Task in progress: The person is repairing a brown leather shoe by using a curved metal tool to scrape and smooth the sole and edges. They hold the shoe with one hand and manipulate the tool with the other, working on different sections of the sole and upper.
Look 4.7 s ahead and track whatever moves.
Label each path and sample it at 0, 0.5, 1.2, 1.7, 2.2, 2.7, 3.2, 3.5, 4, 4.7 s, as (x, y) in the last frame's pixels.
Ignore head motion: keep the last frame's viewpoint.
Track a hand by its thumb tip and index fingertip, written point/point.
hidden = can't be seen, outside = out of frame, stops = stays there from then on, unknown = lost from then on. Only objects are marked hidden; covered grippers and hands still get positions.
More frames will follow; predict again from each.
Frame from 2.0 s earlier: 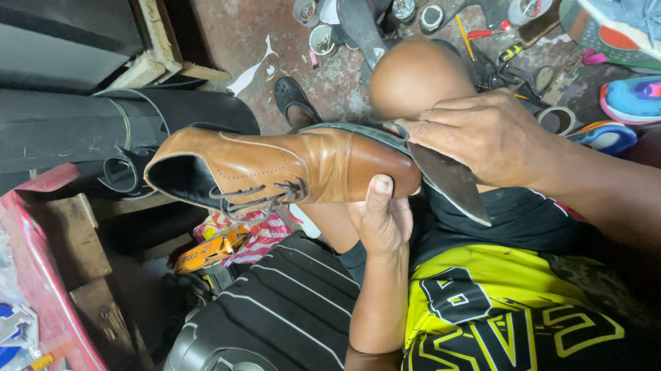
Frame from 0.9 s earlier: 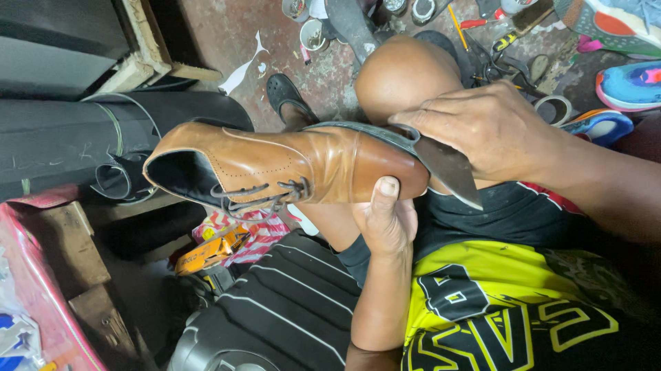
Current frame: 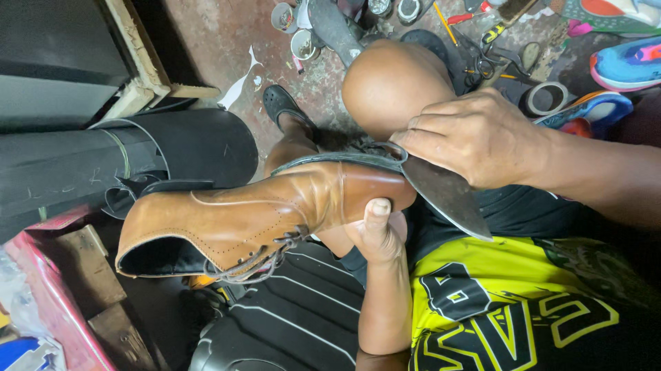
brown leather shoe: (266, 211) (273, 208) (297, 161) (322, 141) (322, 142) (330, 134) (334, 132) (334, 132) (294, 144) (297, 112)
curved metal knife: (445, 196) (437, 187) (461, 170) (460, 157) (455, 155) (452, 165) (449, 158) (450, 146) (486, 74) (438, 142)
left hand: (381, 202)/(361, 168) (379, 198)/(362, 168) (384, 171)/(375, 143) (398, 157)/(391, 134) (403, 161)/(392, 136) (388, 157)/(390, 134) (393, 157)/(396, 134) (397, 160)/(400, 135) (383, 182)/(375, 144) (375, 153)/(337, 137)
right hand: (424, 158)/(404, 140) (417, 159)/(393, 132) (432, 151)/(417, 125) (436, 138)/(422, 114) (437, 149)/(423, 114) (432, 148)/(422, 117) (432, 153)/(418, 115) (449, 140)/(423, 109) (440, 97)/(412, 110) (391, 172)/(380, 140)

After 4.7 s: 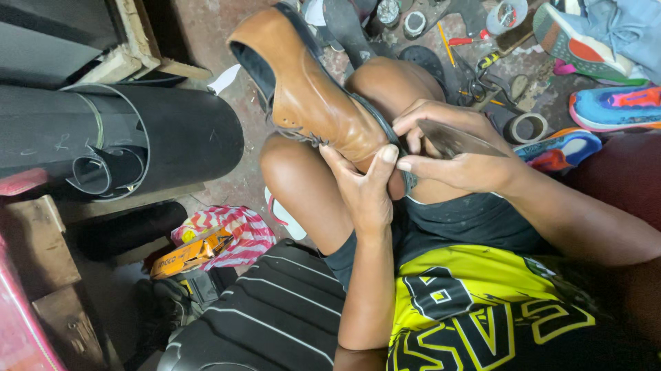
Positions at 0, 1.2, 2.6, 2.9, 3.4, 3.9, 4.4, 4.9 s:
brown leather shoe: (315, 95) (203, 125) (227, 62) (234, 59) (238, 67) (246, 69) (249, 76) (252, 79)
curved metal knife: (454, 141) (324, 179) (344, 110) (349, 110) (348, 110) (345, 109) (350, 115) (345, 108)
left hand: (390, 146)/(348, 128) (243, 127)/(196, 137) (274, 66)/(212, 88) (284, 64)/(224, 82) (279, 73)/(222, 81) (280, 74)/(234, 80) (278, 82)/(239, 83) (282, 83)/(240, 83)
right hand: (404, 166)/(398, 133) (311, 167)/(290, 158) (328, 87)/(328, 89) (322, 86)/(330, 88) (325, 94)/(324, 85) (317, 100)/(316, 85) (327, 101)/(325, 88) (317, 100)/(312, 77)

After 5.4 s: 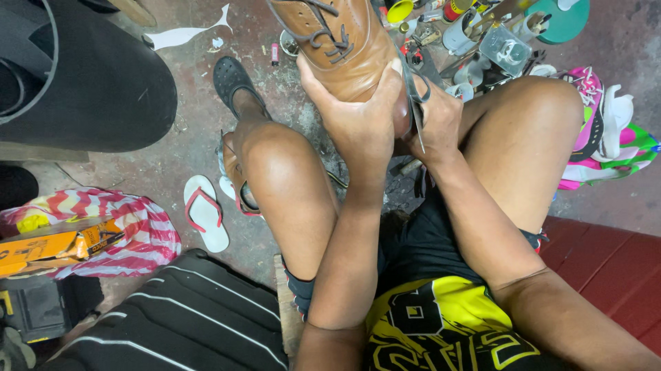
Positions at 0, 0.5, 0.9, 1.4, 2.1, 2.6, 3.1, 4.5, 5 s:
brown leather shoe: (346, 49) (350, 47) (355, 44) (358, 47) (367, 45) (369, 48) (372, 40) (376, 48) (377, 52)
curved metal knife: (416, 118) (420, 124) (425, 125) (429, 115) (433, 121) (436, 111) (438, 125) (439, 126) (445, 128)
left hand: (393, 66)/(305, 47) (400, 66)/(310, 45) (409, 65)/(320, 42) (413, 66)/(325, 41) (421, 69)/(330, 44) (419, 68)/(337, 42) (426, 71)/(338, 45) (430, 85)/(350, 53) (429, 91)/(355, 56)
right hand: (394, 102)/(401, 76) (392, 103)/(406, 83) (398, 103)/(412, 81) (405, 92)/(412, 69) (414, 90)/(421, 81) (416, 89)/(416, 70) (422, 92)/(427, 79) (421, 102)/(428, 77) (425, 98)/(429, 75)

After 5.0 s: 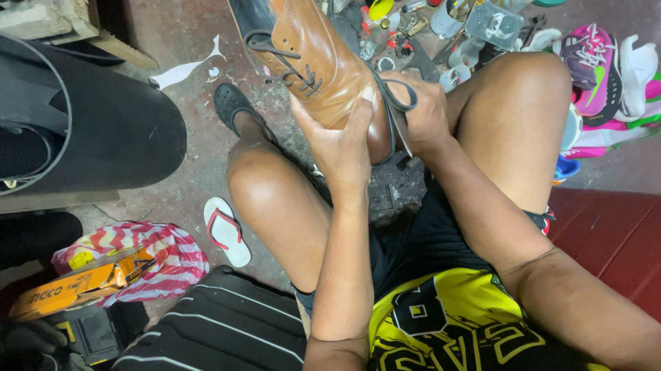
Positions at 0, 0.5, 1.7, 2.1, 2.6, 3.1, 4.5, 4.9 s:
brown leather shoe: (315, 70) (319, 68) (331, 65) (338, 61) (337, 51) (336, 52) (338, 62) (350, 61)
curved metal knife: (400, 126) (398, 132) (409, 131) (406, 132) (414, 135) (421, 142) (413, 138) (415, 123)
left hand: (368, 97)/(300, 75) (369, 100)/(309, 76) (379, 107)/(322, 74) (375, 112)/(339, 72) (388, 117)/(328, 77) (399, 115)/(325, 81) (389, 113)/(333, 78) (395, 117)/(340, 79)
right hand: (375, 101)/(374, 79) (370, 110)/(374, 86) (380, 107)/(384, 81) (396, 100)/(393, 76) (403, 111)/(404, 73) (400, 109)/(406, 77) (399, 113)/(394, 85) (398, 99)/(401, 75)

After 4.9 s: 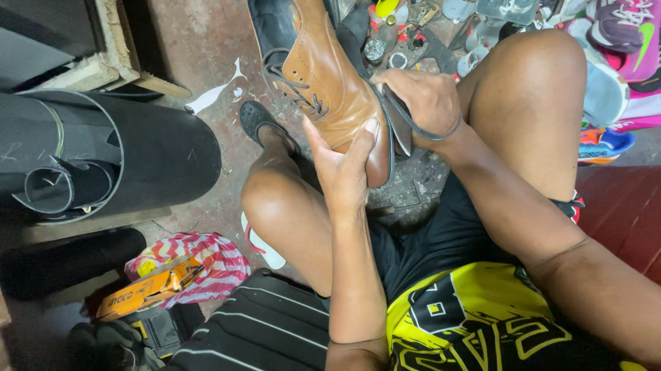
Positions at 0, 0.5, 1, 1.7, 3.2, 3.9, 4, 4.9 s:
brown leather shoe: (324, 78) (320, 74) (303, 67) (329, 72) (269, 85) (289, 96) (295, 82) (284, 99)
curved metal knife: (399, 126) (430, 124) (462, 114) (475, 88) (430, 141) (439, 113) (443, 106) (517, 57)
left hand: (373, 125)/(321, 95) (359, 141)/(337, 97) (376, 145)/(350, 108) (375, 138)/(360, 99) (321, 123)/(312, 81) (353, 125)/(333, 112) (357, 121)/(337, 107) (275, 134)/(316, 81)
right hand: (378, 106)/(378, 83) (392, 121)/(380, 110) (397, 121)/(392, 108) (408, 95)/(399, 98) (363, 154)/(360, 132) (375, 122)/(372, 112) (379, 118)/(375, 110) (497, 51)/(460, 34)

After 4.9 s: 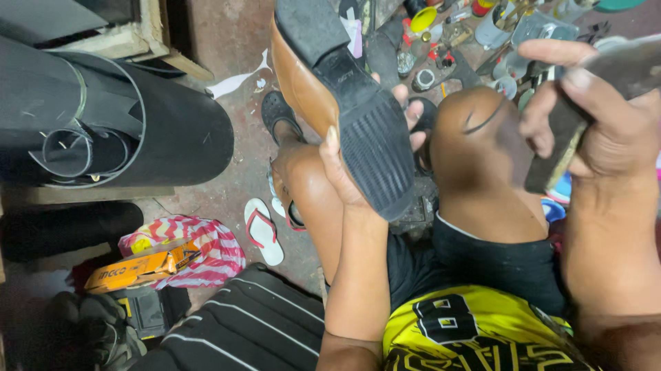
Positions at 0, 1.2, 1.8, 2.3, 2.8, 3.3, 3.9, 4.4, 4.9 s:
brown leather shoe: (341, 98) (362, 81) (374, 82) (390, 81) (419, 80) (422, 77) (420, 79) (426, 81) (428, 79)
curved metal knife: (599, 93) (555, 132) (543, 148) (523, 150) (548, 128) (548, 150) (491, 160) (493, 159) (492, 151)
left hand: (327, 131)/(374, 85) (411, 119)/(384, 100) (415, 119)/(405, 102) (435, 119)/(409, 105) (464, 125)/(442, 107) (465, 125)/(446, 106) (461, 111)/(429, 96) (463, 114)/(430, 96) (460, 114)/(436, 94)
right hand: (579, 84)/(541, 62) (497, 120)/(482, 112) (494, 124)/(482, 117) (471, 125)/(459, 123) (480, 125)/(479, 126) (498, 126)/(486, 122) (476, 142)/(477, 107) (479, 141)/(477, 106) (487, 127)/(479, 97)

